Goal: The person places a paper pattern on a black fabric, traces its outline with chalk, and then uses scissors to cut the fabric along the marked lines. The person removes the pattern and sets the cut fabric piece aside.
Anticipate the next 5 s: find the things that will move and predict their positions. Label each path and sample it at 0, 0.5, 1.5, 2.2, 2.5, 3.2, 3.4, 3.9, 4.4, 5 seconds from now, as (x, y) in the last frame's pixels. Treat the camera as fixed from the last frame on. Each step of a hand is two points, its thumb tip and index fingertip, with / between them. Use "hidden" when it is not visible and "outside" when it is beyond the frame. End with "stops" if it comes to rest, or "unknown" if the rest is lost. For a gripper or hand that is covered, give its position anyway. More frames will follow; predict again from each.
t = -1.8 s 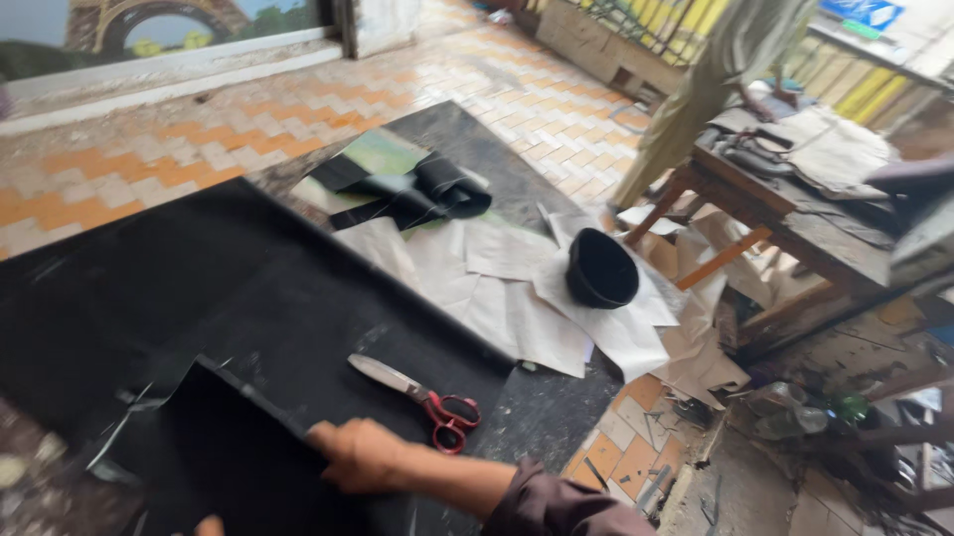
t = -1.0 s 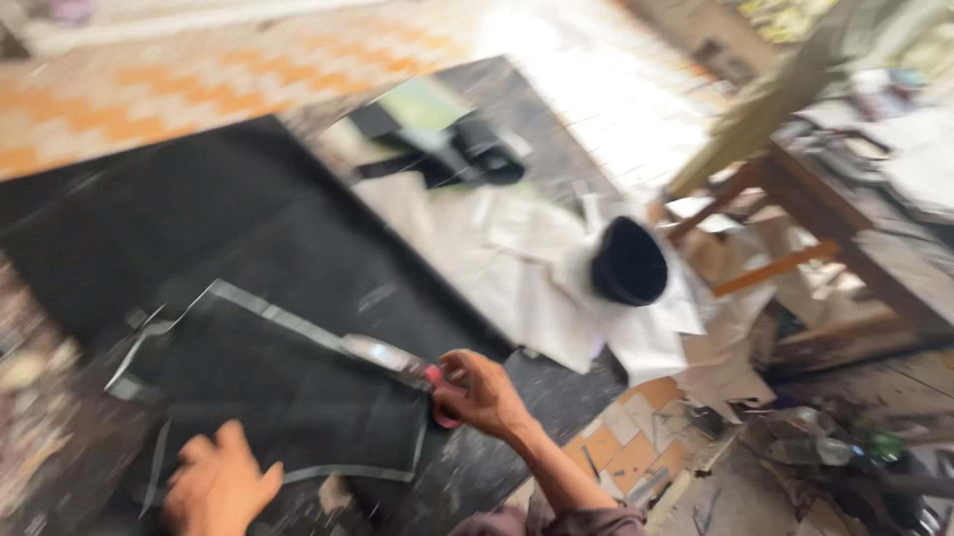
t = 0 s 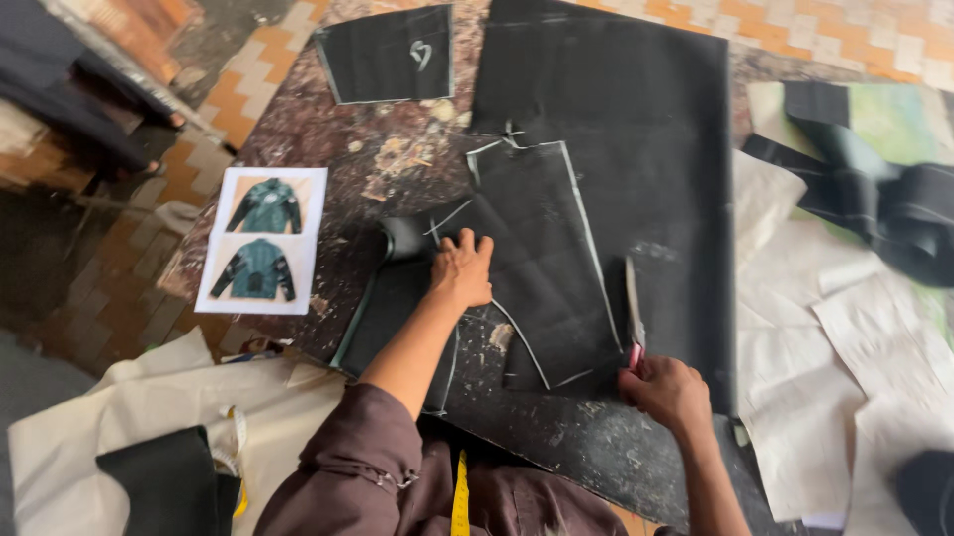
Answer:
red-handled scissors: (637, 335) (528, 266) (531, 264) (471, 380) (452, 347) (451, 304) (448, 302) (447, 305) (450, 279) (459, 273)
long chalk-outlined black fabric panel: (540, 253) (540, 253) (540, 253) (554, 305) (552, 285) (550, 276) (550, 276) (549, 280) (552, 283) (550, 294)
curved black fabric piece with green underside: (391, 305) (391, 305) (420, 327) (431, 362) stops
left hand: (487, 287)/(485, 242) (501, 294)/(496, 244) (430, 258)/(403, 230) (535, 266)/(516, 268) (534, 249)/(512, 247) (527, 242)/(503, 255) (519, 247)/(518, 248) (477, 250)/(526, 243) (468, 254)/(526, 246) (487, 259)/(514, 247)
right hand: (624, 375)/(636, 387) (541, 312)/(570, 336) (551, 308)/(583, 324) (525, 417)/(532, 444) (514, 383)/(512, 416) (469, 363)/(481, 393) (466, 362)/(479, 393) (463, 369)/(481, 399) (470, 333)/(488, 369) (458, 327)/(485, 360)

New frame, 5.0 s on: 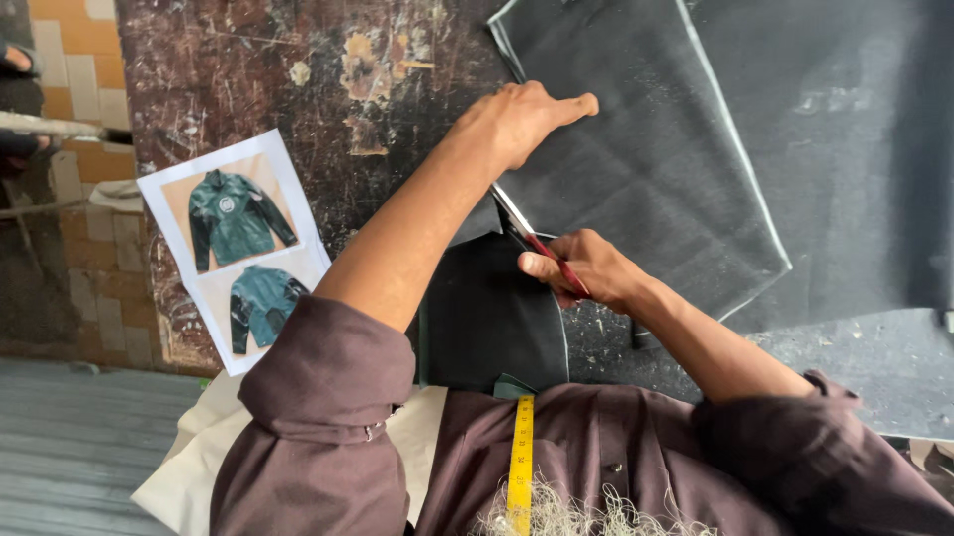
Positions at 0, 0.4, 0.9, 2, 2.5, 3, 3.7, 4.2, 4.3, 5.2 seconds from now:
red-handled scissors: (534, 241) (583, 290) (881, 277) (942, 314) stops
long chalk-outlined black fabric panel: (641, 171) (663, 142) (596, 133) (606, 170) (801, 212) (597, 140) (519, 166) (522, 164) (522, 156) (525, 147)
curved black fabric piece with green underside: (492, 313) (492, 313) (454, 291) (306, 229) stops
left hand: (539, 135)/(576, 102) (527, 136)/(591, 85) (424, 224)/(362, 203) (686, 165)/(784, 127) (812, 147)/(845, 130) (507, 36)/(502, 18) (423, 188)/(418, 178) (425, 191)/(418, 182) (428, 190)/(420, 181) (436, 191)/(427, 178)
right hand: (524, 263)/(566, 291) (587, 338)/(637, 326) (799, 307)/(837, 299) (755, 265)/(771, 258) outside (694, 216)/(687, 200) (634, 248)/(633, 242) (632, 249)/(633, 244) (631, 247)/(632, 242) (636, 232)/(636, 231)

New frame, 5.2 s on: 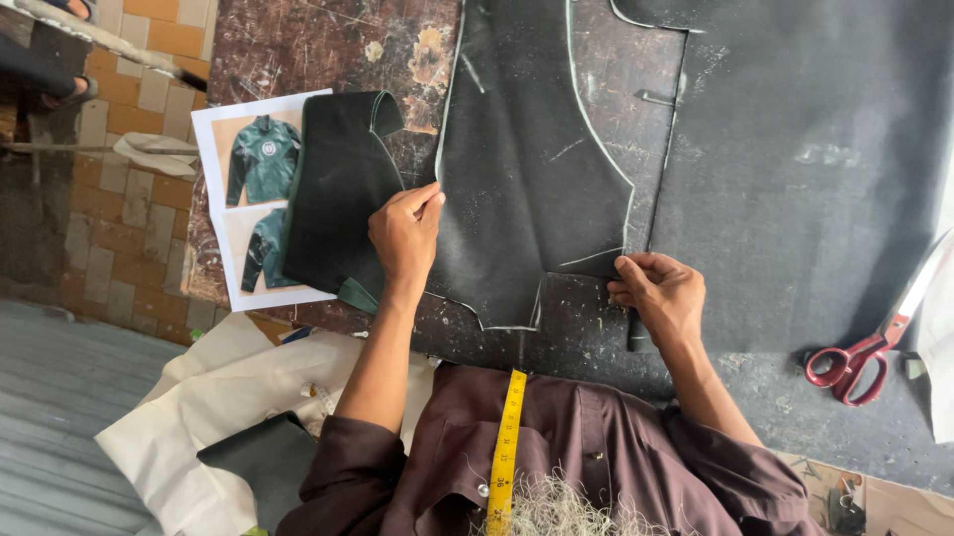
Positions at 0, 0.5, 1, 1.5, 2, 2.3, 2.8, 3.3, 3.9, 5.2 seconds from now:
red-handled scissors: (885, 333) (885, 333) (885, 333) (885, 333) (885, 333) (885, 333) (885, 333) (885, 333) (833, 341) (601, 370)
long chalk-outlined black fabric panel: (529, 167) (545, 177) (547, 187) (567, 186) (605, 193) (613, 202) (583, 196) (577, 189) (600, 185) (597, 189)
left hand: (440, 194)/(434, 181) (455, 188)/(449, 176) (487, 130)/(489, 117) (501, 129)/(503, 116) (527, 126)/(539, 118) (539, 128)/(537, 104) (433, 238)/(407, 211) (442, 234)/(426, 215) (455, 238)/(459, 233) (553, 318)/(534, 276)
right hand: (622, 259)/(622, 259) (606, 307)/(613, 303) (560, 326)/(566, 339) (669, 118)/(673, 138) (724, 171)/(738, 167) (768, 260)/(818, 239) (639, 266)/(643, 246) (695, 200)/(709, 180) (790, 372)/(816, 372) (646, 389)/(641, 418)

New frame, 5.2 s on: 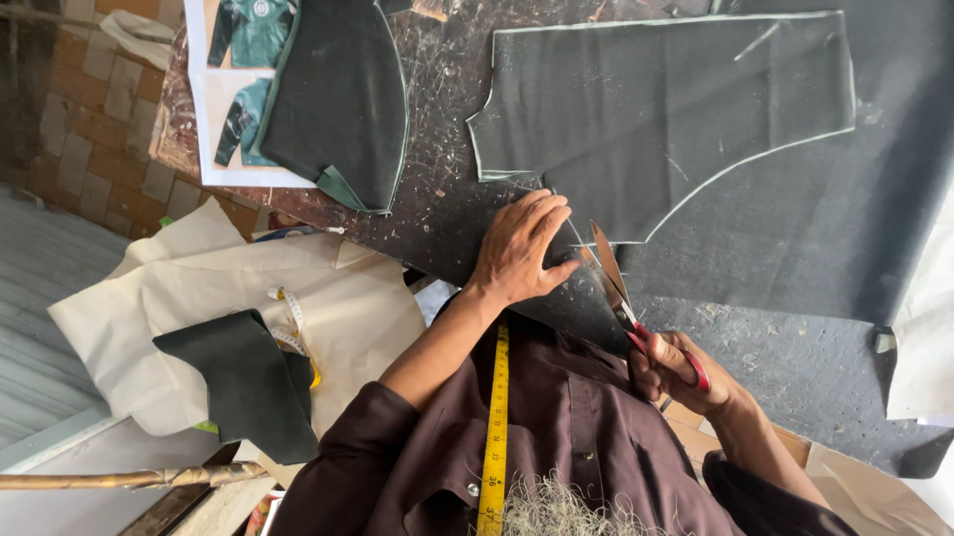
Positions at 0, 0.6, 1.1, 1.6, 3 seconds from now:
red-handled scissors: (623, 310) (624, 297) (626, 301) (607, 270) (790, 355)
long chalk-outlined black fabric panel: (648, 119) (660, 122) (657, 111) (654, 113) (634, 150)
left hand: (577, 258)/(565, 209) (562, 236)/(571, 227) (564, 227)/(571, 222) (562, 232)/(570, 225) (475, 151)/(452, 142)
right hand: (663, 340)/(650, 374) (627, 332)/(647, 356) (622, 337)/(648, 354) (604, 305)/(633, 326) (738, 371)/(741, 389)

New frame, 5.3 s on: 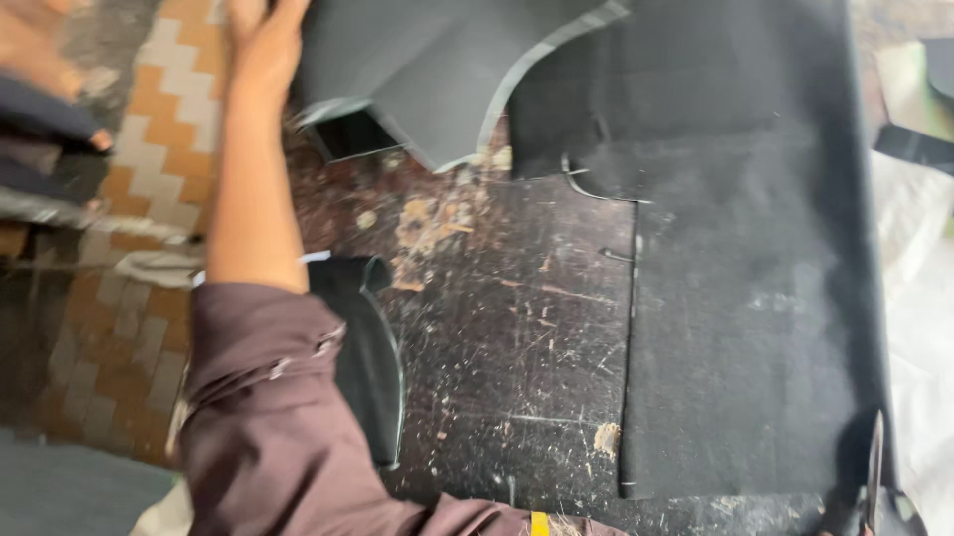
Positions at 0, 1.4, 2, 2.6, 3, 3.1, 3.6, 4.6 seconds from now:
red-handled scissors: (873, 476) outside stops
long chalk-outlined black fabric panel: (432, 67) (393, 139) stops
large black fabric sheet: (738, 223) (702, 211) (735, 221) (729, 219) (743, 203) (746, 199) (720, 287) (670, 248)
off-white paper pattern: hidden hidden outside outside outside outside outside (944, 234)
left hand: (290, 23)/(274, 10) (615, 417)/(589, 391) (460, 414)/(448, 410) (656, 410)/(621, 392) (646, 407)/(622, 378) (646, 403)/(623, 373) (541, 373)/(567, 358) (524, 485)/(523, 443)
right hand: (822, 470)/(836, 490) (891, 438)/(921, 437) (908, 454)/(915, 445) (892, 380)/(901, 377) (887, 387)/(918, 373) (890, 381)/(915, 373) outside (936, 252)/(950, 243)

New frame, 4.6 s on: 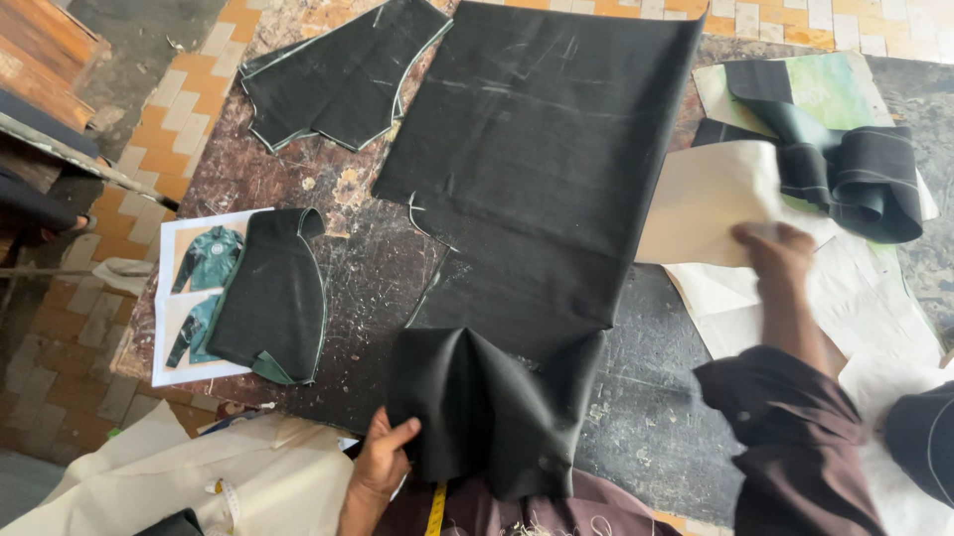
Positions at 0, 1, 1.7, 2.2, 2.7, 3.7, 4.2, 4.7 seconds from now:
large black fabric sheet: (529, 216) (526, 270) (500, 240) (531, 229) stops
off-white paper pattern: (713, 201) (818, 252) stops
left hand: (418, 423)/(424, 393) (415, 352)/(414, 366) (451, 267)/(439, 233) (499, 334)/(490, 289) (494, 378)/(490, 349) (681, 521)/(685, 495) (691, 447)/(696, 427) (678, 525)/(742, 481)
right hand: (739, 232)/(751, 228) (692, 336)/(697, 327) (594, 276)/(597, 254) (561, 384)/(581, 340) (593, 375)/(609, 339) (732, 289)/(741, 282) (744, 326)/(749, 320) (690, 299)/(703, 291)

